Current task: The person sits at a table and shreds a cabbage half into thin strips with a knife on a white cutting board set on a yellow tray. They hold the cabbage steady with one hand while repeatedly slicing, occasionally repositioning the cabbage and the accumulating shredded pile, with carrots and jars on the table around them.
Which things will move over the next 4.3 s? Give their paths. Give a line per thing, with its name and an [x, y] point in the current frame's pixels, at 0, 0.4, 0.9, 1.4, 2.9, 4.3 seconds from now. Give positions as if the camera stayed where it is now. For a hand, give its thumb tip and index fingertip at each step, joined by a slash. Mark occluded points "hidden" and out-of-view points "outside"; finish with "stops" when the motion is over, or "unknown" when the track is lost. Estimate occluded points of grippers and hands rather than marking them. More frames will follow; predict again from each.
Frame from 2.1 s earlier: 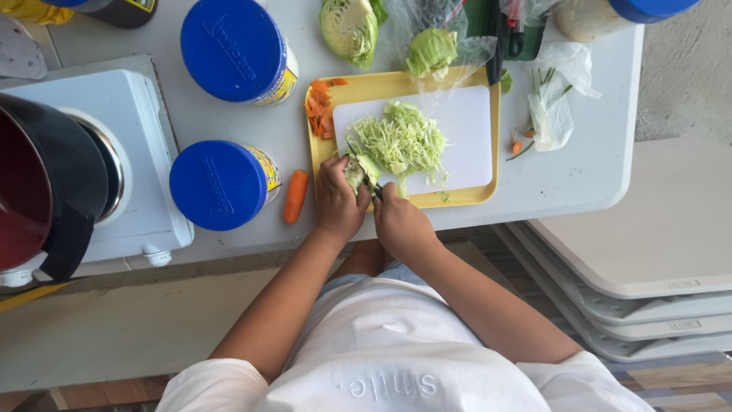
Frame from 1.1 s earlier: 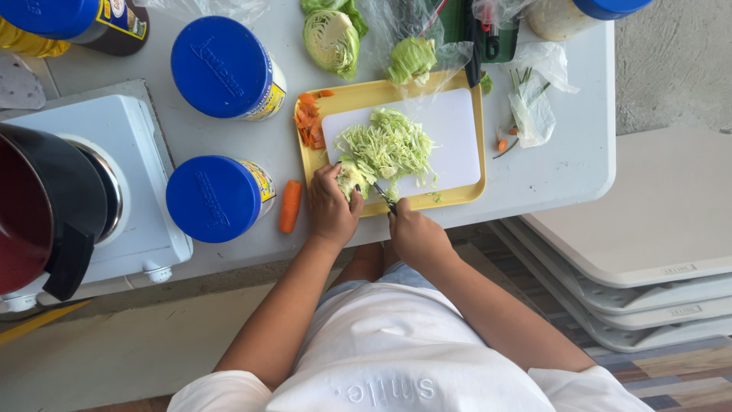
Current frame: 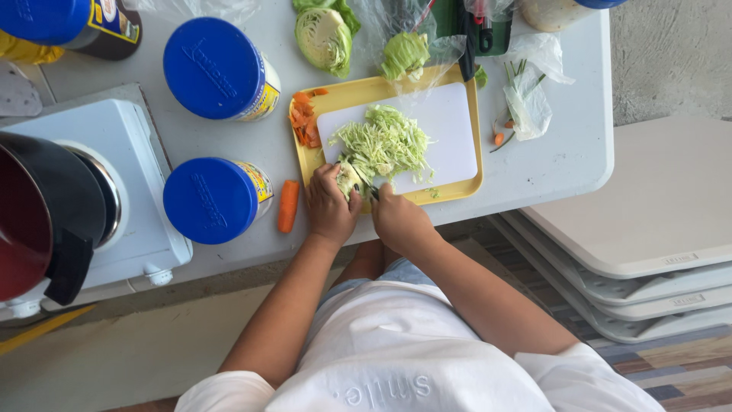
black-handled kitchen knife: [368, 185] [385, 195] [399, 193] [381, 187] [362, 166] [371, 179]
left hand: [356, 189]/[336, 163] [354, 188]/[335, 163] [342, 191]/[342, 160] [345, 187]/[324, 158] [355, 181]/[344, 161] [356, 183]/[344, 158]
right hand: [372, 200]/[385, 200] [400, 219]/[414, 222] [410, 210]/[424, 213] [385, 203]/[397, 200] [373, 192]/[384, 191] [381, 204]/[393, 203]

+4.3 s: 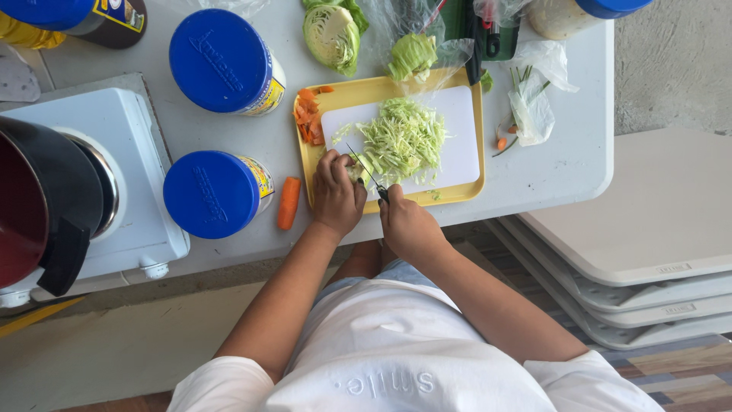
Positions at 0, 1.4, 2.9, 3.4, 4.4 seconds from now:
black-handled kitchen knife: [373, 180] [363, 169] [384, 192] [376, 184] [376, 184]
right hand: [382, 204]/[394, 204] [370, 191]/[382, 191] [394, 217]/[407, 217] [383, 203]/[396, 204] [384, 205]/[397, 206]

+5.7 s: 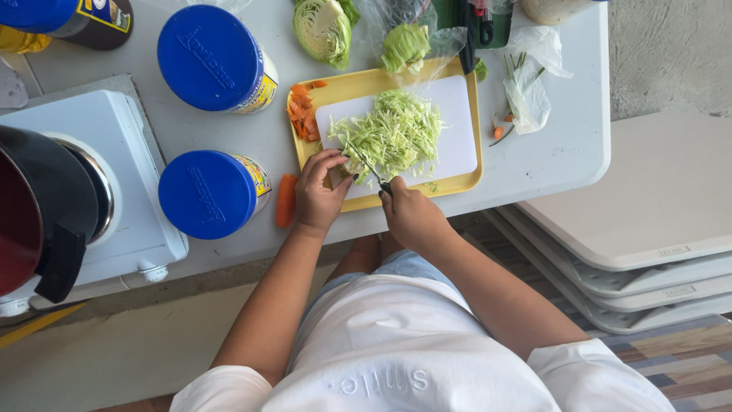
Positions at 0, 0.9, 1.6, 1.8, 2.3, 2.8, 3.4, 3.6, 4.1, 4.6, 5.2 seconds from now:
black-handled kitchen knife: [377, 177] [385, 182] [380, 182] [375, 180] [362, 177] [380, 187] [364, 181] [356, 170] [379, 186] [363, 129] [368, 152]
left hand: [352, 178]/[343, 159] [351, 176]/[343, 158] [354, 178]/[327, 148] [352, 187]/[333, 161] [348, 184]/[335, 167] [348, 184]/[335, 167] [349, 184]/[336, 167] [349, 182]/[336, 166] [348, 181]/[334, 164] [351, 182]/[344, 160] [352, 185]/[349, 155]
right hand: [383, 194]/[397, 197] [390, 198]/[405, 199] [388, 200]/[397, 192] [381, 196]/[389, 191] [370, 199]/[382, 197] [388, 207]/[401, 204] [374, 201]/[385, 200] [365, 191]/[377, 189] [387, 207]/[400, 206] [362, 163]/[370, 155] [379, 176]/[384, 170]

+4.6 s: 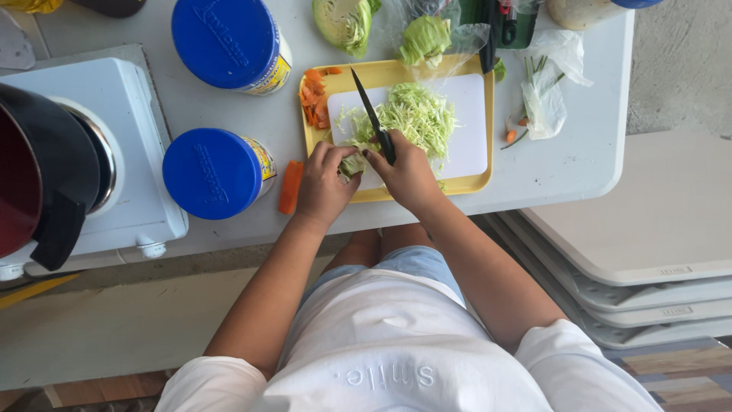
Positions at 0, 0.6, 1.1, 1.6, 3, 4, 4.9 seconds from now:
black-handled kitchen knife: [375, 121] [378, 146] [375, 161] [366, 153] [384, 186] [373, 119] outside
right hand: [371, 156]/[379, 149] [387, 171]/[392, 165] [384, 186]/[392, 183] [375, 180]/[387, 179] [393, 208]/[405, 209] [369, 153]/[373, 149] [433, 5]/outside

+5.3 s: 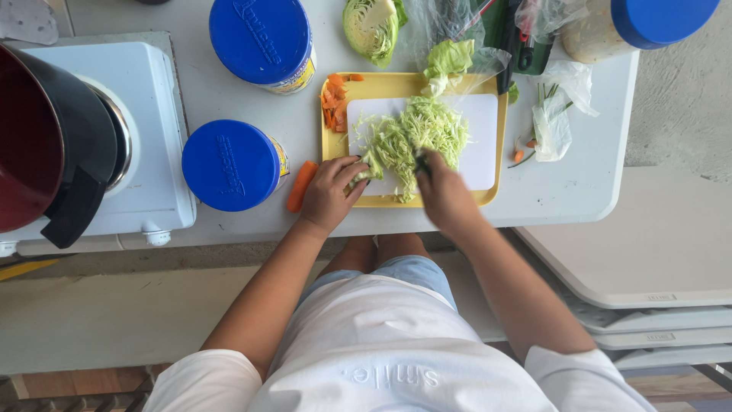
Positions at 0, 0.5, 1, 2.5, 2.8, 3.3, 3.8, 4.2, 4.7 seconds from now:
black-handled kitchen knife: [419, 158] [386, 182] [376, 166] [380, 175] [391, 189] [392, 179] [393, 177] [386, 173] [390, 183]
right hand: [420, 172]/[425, 149] [392, 206]/[402, 200] [384, 191]/[393, 189] [382, 198]/[394, 195] [395, 212]/[406, 211] [395, 201]/[408, 199] [395, 202]/[407, 197] [389, 194]/[399, 190] [394, 207]/[406, 204]

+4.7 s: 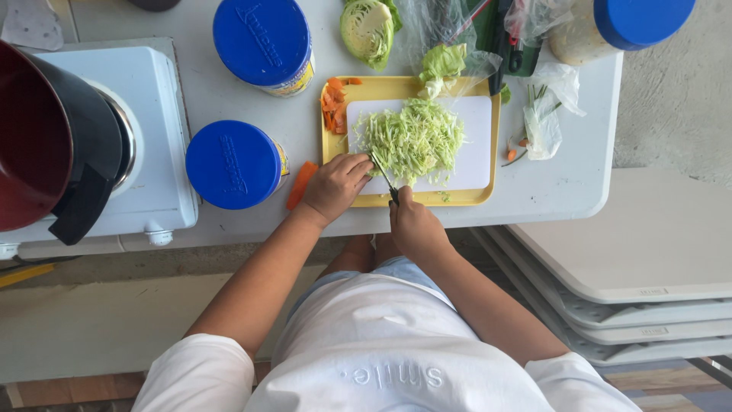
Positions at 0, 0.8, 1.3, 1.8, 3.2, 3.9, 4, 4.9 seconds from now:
right hand: [392, 206]/[404, 204] [395, 201]/[407, 199] [383, 194]/[395, 192] [392, 206]/[405, 204] [392, 200]/[405, 197] [397, 193]/[403, 185] [395, 194]/[401, 183] [391, 202]/[400, 194]

